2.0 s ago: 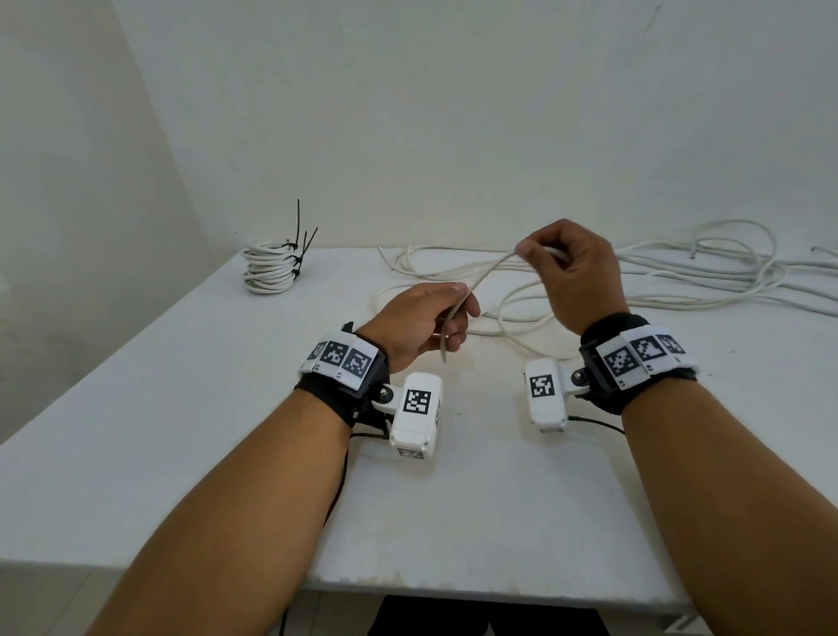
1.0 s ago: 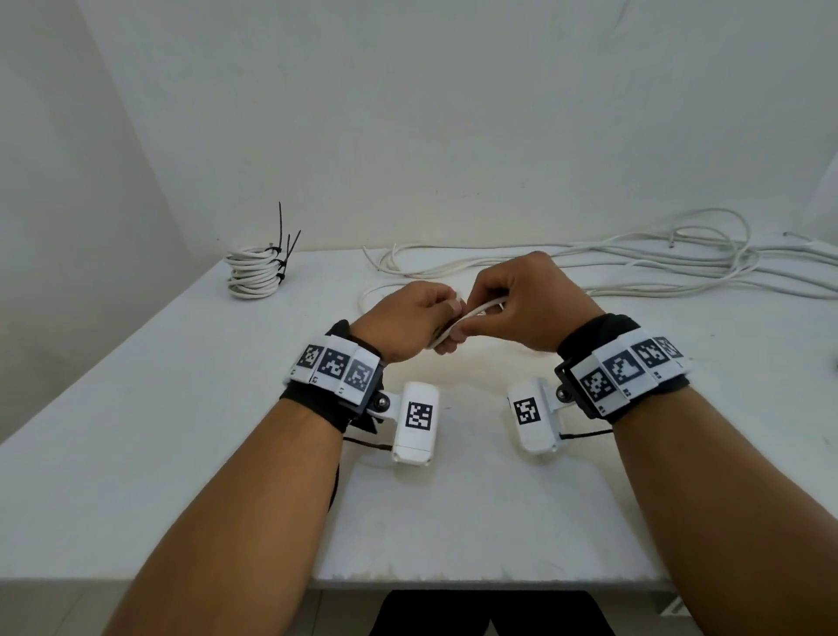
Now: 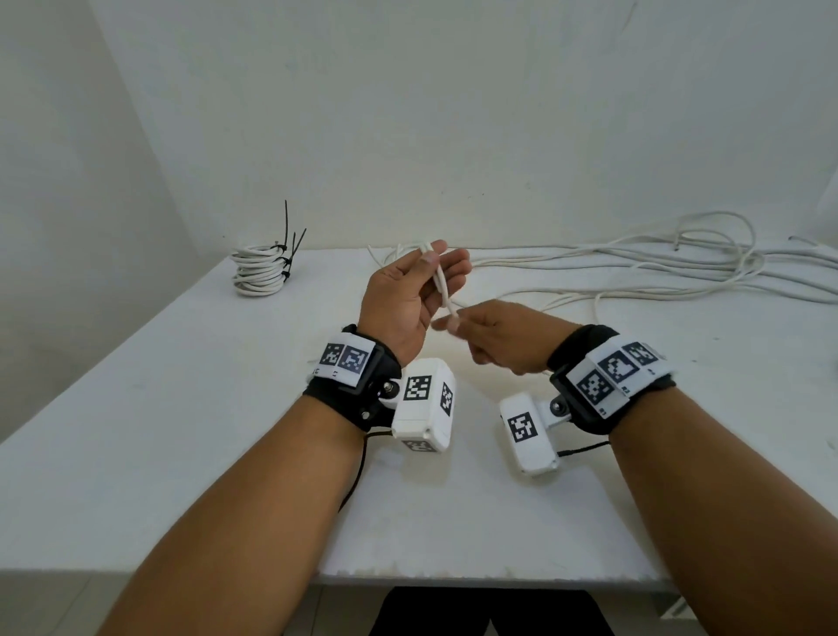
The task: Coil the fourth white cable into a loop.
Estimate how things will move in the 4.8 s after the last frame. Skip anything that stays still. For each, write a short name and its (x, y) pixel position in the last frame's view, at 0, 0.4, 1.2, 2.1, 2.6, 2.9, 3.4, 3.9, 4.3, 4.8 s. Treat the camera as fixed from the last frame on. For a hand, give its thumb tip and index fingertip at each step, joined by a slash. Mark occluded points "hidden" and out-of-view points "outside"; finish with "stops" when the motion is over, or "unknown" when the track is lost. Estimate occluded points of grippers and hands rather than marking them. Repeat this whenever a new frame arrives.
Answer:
white cable: (441, 283) (458, 340) (450, 284) (460, 304) (430, 274) (468, 318) (448, 280) (465, 322) (438, 292) (441, 287)
left hand: (432, 256)/(448, 248) (457, 307)/(460, 327) (440, 270)/(465, 265) (453, 268)/(490, 308) (428, 268)/(450, 268) (456, 308)/(470, 342) (434, 254)/(475, 259) (460, 305)/(464, 351) (426, 237)/(457, 280) (445, 299)/(455, 310)
right hand: (443, 322)/(435, 337) (451, 354)/(450, 362) (457, 318)/(459, 349) (494, 272)/(499, 297) (447, 352)/(452, 368) (466, 321)/(488, 317) (464, 302)/(462, 341) (459, 328)/(476, 326) (477, 275)/(467, 300) (457, 345)/(457, 356)

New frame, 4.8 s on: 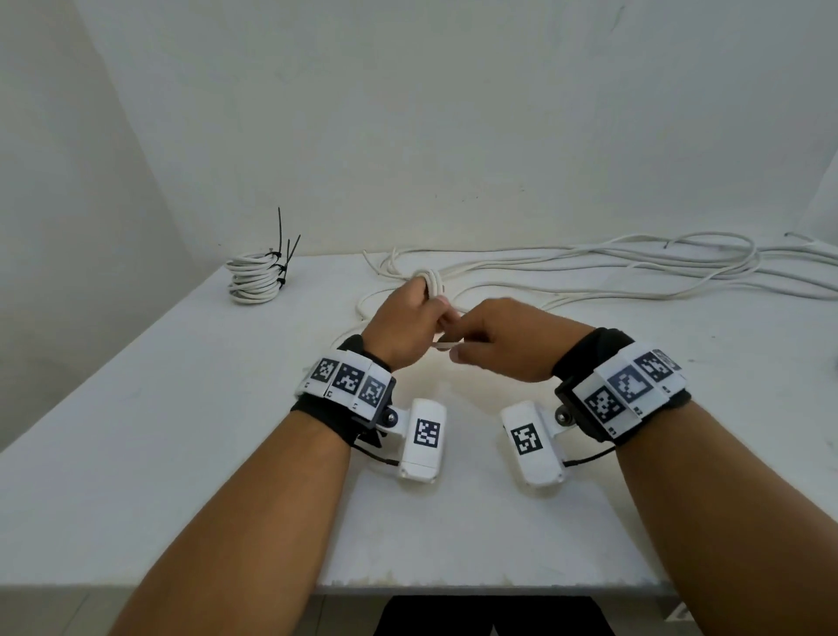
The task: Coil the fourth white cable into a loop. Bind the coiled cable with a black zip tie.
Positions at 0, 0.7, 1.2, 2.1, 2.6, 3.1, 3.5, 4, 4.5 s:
white cable: (433, 291) (442, 298) (440, 291) (438, 308) (506, 325) (654, 340) (739, 339) (719, 358) (723, 356)
left hand: (438, 303)/(448, 314) (431, 254)/(429, 289) (422, 249)/(426, 290) (426, 266)/(433, 276) (492, 288)/(514, 298) (678, 296)/(673, 314) (743, 295)/(726, 314) (723, 316)/(712, 326) (726, 314)/(717, 326)
right hand: (450, 349)/(451, 360) (470, 273)/(461, 279) (451, 274)/(446, 306) (447, 302)/(464, 310) (518, 311)/(545, 334) (660, 318)/(702, 347) outside outside outside

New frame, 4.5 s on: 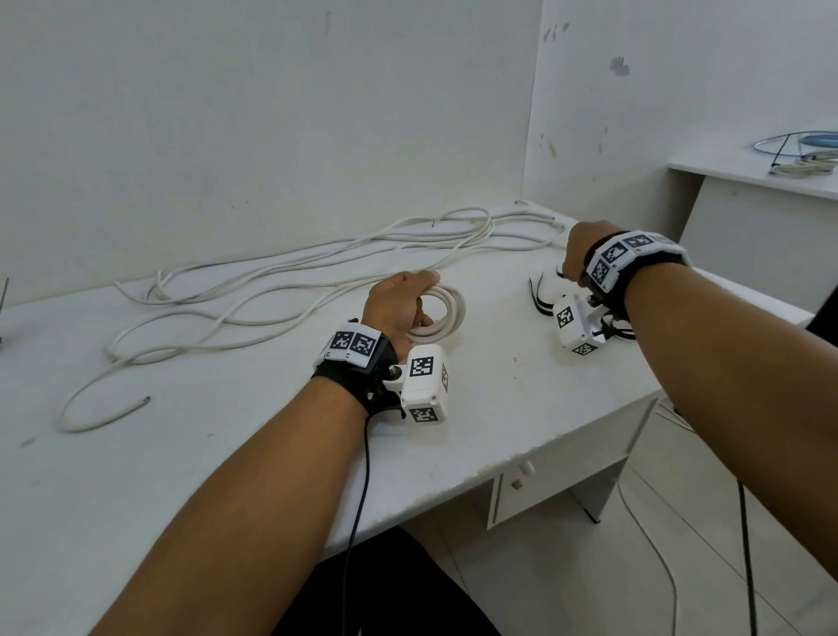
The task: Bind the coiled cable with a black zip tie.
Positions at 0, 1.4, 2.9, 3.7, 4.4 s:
white cable: (439, 313) (207, 354) (198, 360) (201, 366) (204, 358)
black zip tie: (560, 273) (215, 321) (208, 327) (218, 321) (230, 312)
left hand: (437, 279)/(426, 291) (225, 317)/(231, 313) (212, 315)/(196, 334) (225, 312)/(226, 311) (233, 305)/(228, 322)
right hand: (571, 276)/(579, 272) (230, 319)/(238, 306) (224, 312)/(236, 311) (234, 302)/(231, 305) (256, 268)/(264, 284)

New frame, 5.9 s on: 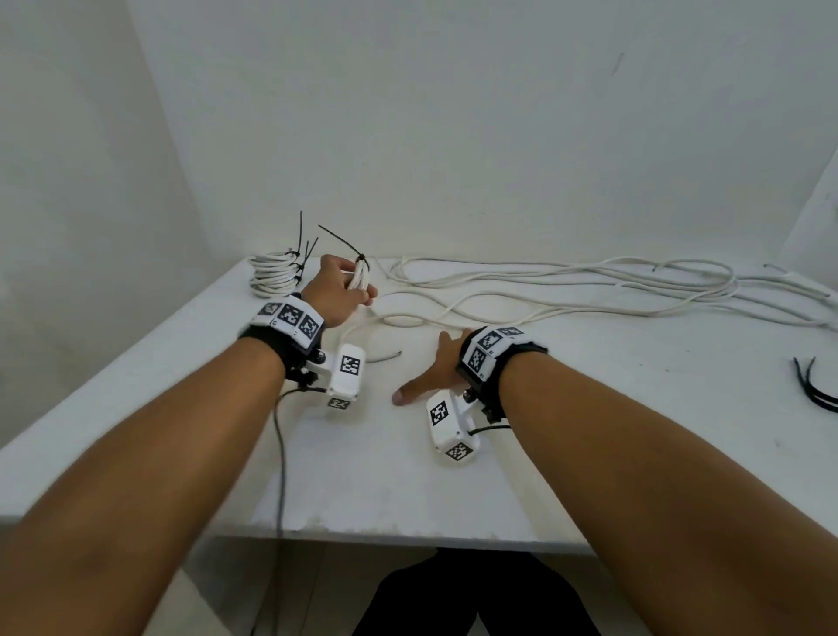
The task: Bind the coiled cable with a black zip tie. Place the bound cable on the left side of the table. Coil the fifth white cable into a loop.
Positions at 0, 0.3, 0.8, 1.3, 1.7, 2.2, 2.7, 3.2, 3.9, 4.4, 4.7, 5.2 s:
white cable: (357, 286) (292, 261) (274, 235) (282, 251) stops
white cable: (439, 315) (439, 315) (439, 315) (439, 315) (439, 315) (421, 318) (438, 277) (473, 262) (444, 324) (469, 327) (478, 303) (453, 312)
black zip tie: (346, 244) (293, 225) (278, 199) (301, 229) stops
left hand: (361, 292)/(351, 272) (293, 274)/(290, 254) (262, 244)/(274, 233) (279, 246)/(290, 238) (284, 255)/(279, 234) (354, 335)/(348, 330) (397, 285)/(394, 281) (451, 293)/(467, 298) (447, 291)/(464, 294) (469, 322)/(469, 342) (482, 291)/(485, 318) (443, 277)/(457, 284)
right hand: (387, 401)/(440, 361) (397, 397)/(444, 333) (388, 399)/(443, 333) (392, 399)/(444, 330) (392, 399)/(443, 330) (391, 396)/(446, 332) (462, 314)/(475, 317) (514, 257)/(507, 260) (451, 358)/(464, 373) (472, 318)/(488, 312) (494, 281)/(501, 287) (456, 342)/(461, 368)

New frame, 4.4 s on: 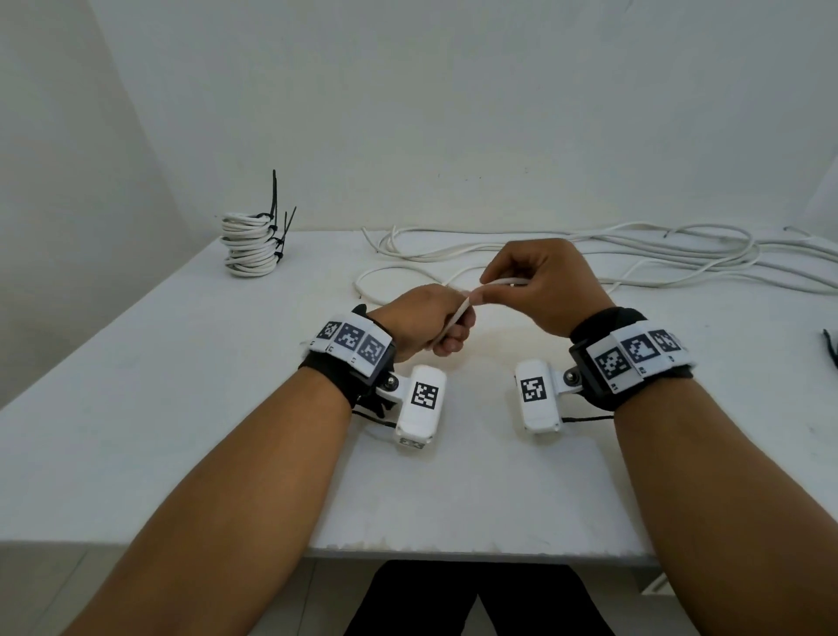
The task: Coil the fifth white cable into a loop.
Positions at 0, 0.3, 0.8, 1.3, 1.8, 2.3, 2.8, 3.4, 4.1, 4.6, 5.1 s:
white cable: (465, 306) (473, 279) (445, 289) (462, 313) (476, 277) (436, 278) (466, 301) (450, 275) (457, 298) (445, 281) (452, 272)
left hand: (464, 300)/(464, 323) (478, 264)/(482, 296) (433, 250)/(449, 257) (460, 265)/(473, 295) (476, 260)/(474, 297) (421, 241)/(443, 248) (469, 294)/(468, 319) (441, 232)/(475, 246) (470, 280)/(469, 317) (438, 228)/(428, 270) (435, 220)/(430, 267)
right hand: (467, 296)/(485, 288) (492, 253)/(500, 260) (450, 323)/(456, 352) (461, 336)/(461, 342) (497, 245)/(500, 257) (447, 338)/(436, 340) (478, 282)/(493, 280) (463, 306)/(485, 340) (468, 289)/(484, 281) (467, 270)/(459, 294) (474, 256)/(451, 288)

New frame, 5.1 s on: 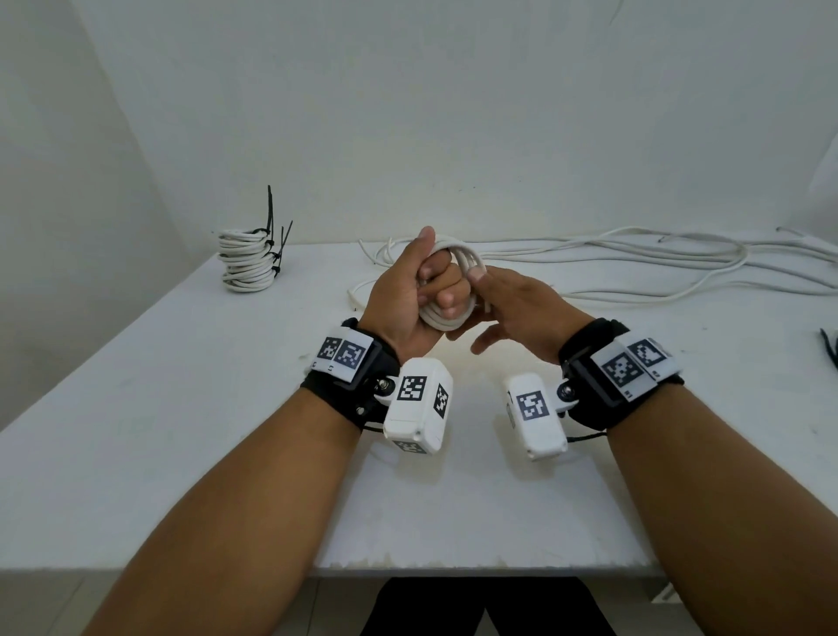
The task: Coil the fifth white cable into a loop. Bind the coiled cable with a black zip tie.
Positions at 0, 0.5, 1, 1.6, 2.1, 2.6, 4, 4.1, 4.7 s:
white cable: (449, 283) (468, 299) (460, 308) (505, 301) (627, 333) (685, 326) (525, 288) (500, 298) (480, 326)
black zip tie: hidden hidden hidden outside outside hidden (611, 285) (572, 273) (490, 309)
left hand: (430, 232)/(426, 279) (434, 266)/(455, 262) (463, 256)/(462, 268) (496, 245)/(495, 271) (621, 292)/(629, 315) (675, 281)/(669, 296) (520, 244)/(508, 258) (497, 255)/(483, 265) (484, 286)/(489, 281)
right hand: (470, 267)/(448, 299) (488, 270)/(498, 304) (459, 289)/(474, 318) (511, 281)/(536, 299) (632, 309)/(667, 333) (757, 286)/(768, 332) (620, 273)/(611, 281) (583, 264)/(577, 263) (495, 298)/(489, 305)

